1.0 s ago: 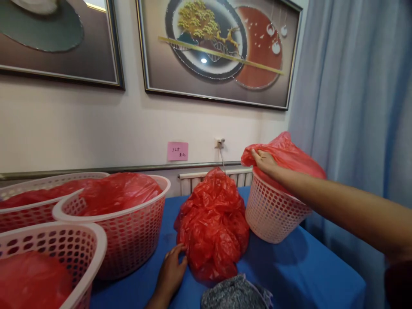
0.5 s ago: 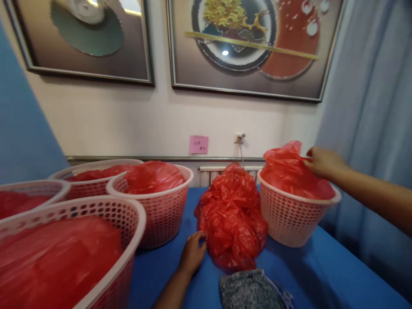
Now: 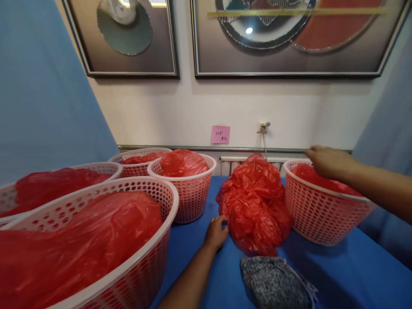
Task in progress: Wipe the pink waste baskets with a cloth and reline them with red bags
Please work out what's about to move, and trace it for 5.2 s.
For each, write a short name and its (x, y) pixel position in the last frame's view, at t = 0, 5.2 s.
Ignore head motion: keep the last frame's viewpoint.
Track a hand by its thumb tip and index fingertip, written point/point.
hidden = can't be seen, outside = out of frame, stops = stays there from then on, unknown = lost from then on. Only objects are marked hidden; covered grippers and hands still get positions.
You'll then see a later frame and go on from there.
pink waste basket: (97, 253) (109, 255)
red plastic bag: (77, 245) (72, 225)
right hand: (305, 157)/(297, 155) (167, 210)/(171, 203)

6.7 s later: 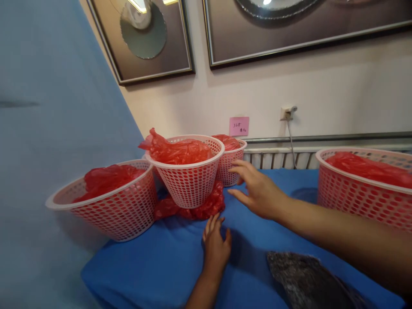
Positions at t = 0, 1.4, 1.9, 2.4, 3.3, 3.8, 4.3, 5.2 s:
pink waste basket: (368, 193) outside (127, 291) (132, 274) stops
red plastic bag: (368, 170) outside (102, 278) (109, 261) stops
gray knitted cloth: (306, 281) (306, 281) (306, 281) (306, 281) (306, 281) (306, 281) (287, 250) (295, 243)
right hand: (231, 191)/(227, 174) outside (185, 284)/(165, 263) (258, 260)/(244, 242) (205, 308)/(194, 269) (273, 235)/(264, 224) (318, 268)/(296, 239) (383, 152)/(332, 166)

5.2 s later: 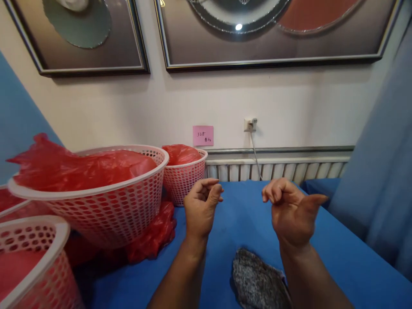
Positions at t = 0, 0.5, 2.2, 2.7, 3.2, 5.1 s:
pink waste basket: (106, 199) (106, 199) (106, 199) (117, 212) (183, 208) (227, 221)
red plastic bag: (84, 168) (84, 168) (84, 168) (107, 182) (195, 190) (221, 230)
left hand: (221, 184)/(218, 183) (188, 174)/(208, 191) (227, 294)/(235, 270) (199, 235)/(201, 236) unknown
right hand: (326, 189)/(279, 201) (283, 172)/(263, 193) (177, 235)/(176, 209) (162, 207)/(165, 196) (235, 231)/(237, 217) (259, 272)/(248, 265)

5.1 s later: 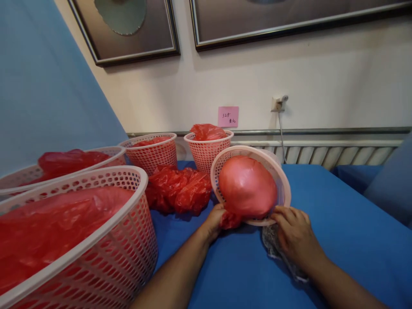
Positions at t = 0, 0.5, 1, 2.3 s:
pink waste basket: (251, 185) (271, 179) (252, 178) (252, 178)
left hand: (236, 211)/(236, 211) (218, 198)/(222, 198) (236, 211)/(242, 207) (243, 214)/(250, 200)
right hand: (280, 224)/(269, 218) (280, 223)/(279, 224) (269, 233)/(264, 219) (259, 219)/(254, 213)

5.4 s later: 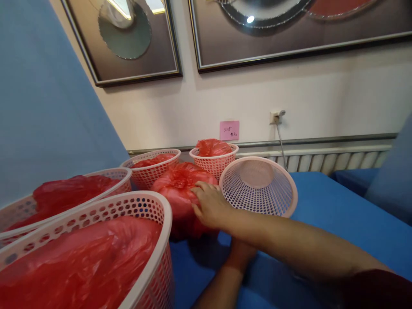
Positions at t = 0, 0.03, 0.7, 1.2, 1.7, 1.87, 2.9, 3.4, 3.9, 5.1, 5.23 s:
pink waste basket: (258, 187) (258, 187) (247, 183) (256, 180) (272, 186) (274, 186) (277, 186) (290, 187) (281, 188) (277, 188) (282, 188)
red plastic bag: (183, 196) (187, 185) stops
gray knitted cloth: hidden hidden (300, 254) (340, 199) (331, 203) (324, 207) (341, 196) (321, 219) (324, 218) (328, 206) (321, 217)
right hand: (193, 206)/(191, 194) (201, 209)/(197, 196) (311, 297)/(287, 230) (337, 201)/(348, 184) (326, 217)/(336, 199) (318, 231)/(329, 207) (346, 202)/(340, 187) (329, 239)/(318, 218) (328, 241)/(323, 218) (335, 222)/(330, 199) (330, 238)/(322, 218)

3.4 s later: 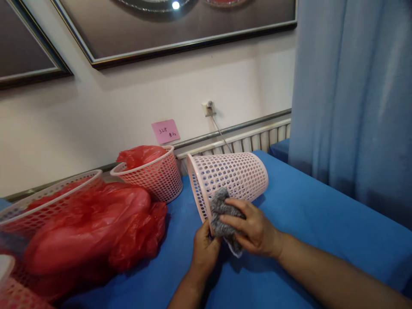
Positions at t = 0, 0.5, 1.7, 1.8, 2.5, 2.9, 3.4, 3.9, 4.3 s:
pink waste basket: (225, 182) (220, 184) (215, 186) (219, 185) (226, 185) (220, 188) (211, 185) (210, 182) (206, 188)
gray knitted cloth: (225, 216) (227, 215) (239, 197) (227, 213) (222, 225) (262, 182) (238, 175) (219, 216) (249, 180)
left hand: (228, 228)/(228, 219) (227, 233)/(231, 217) (220, 235)/(229, 218) (222, 233)/(230, 217) (226, 232)/(226, 221) (219, 236)/(227, 220) (209, 230)/(217, 214) (223, 227)/(223, 213) (217, 225)/(220, 213)
right hand: (237, 231)/(220, 217) (235, 233)/(221, 217) (246, 209)/(237, 190) (238, 229)/(222, 217) (235, 242)/(217, 232) (264, 183)/(263, 172) (244, 181)/(240, 168) (228, 233)/(212, 218) (251, 183)/(249, 172)

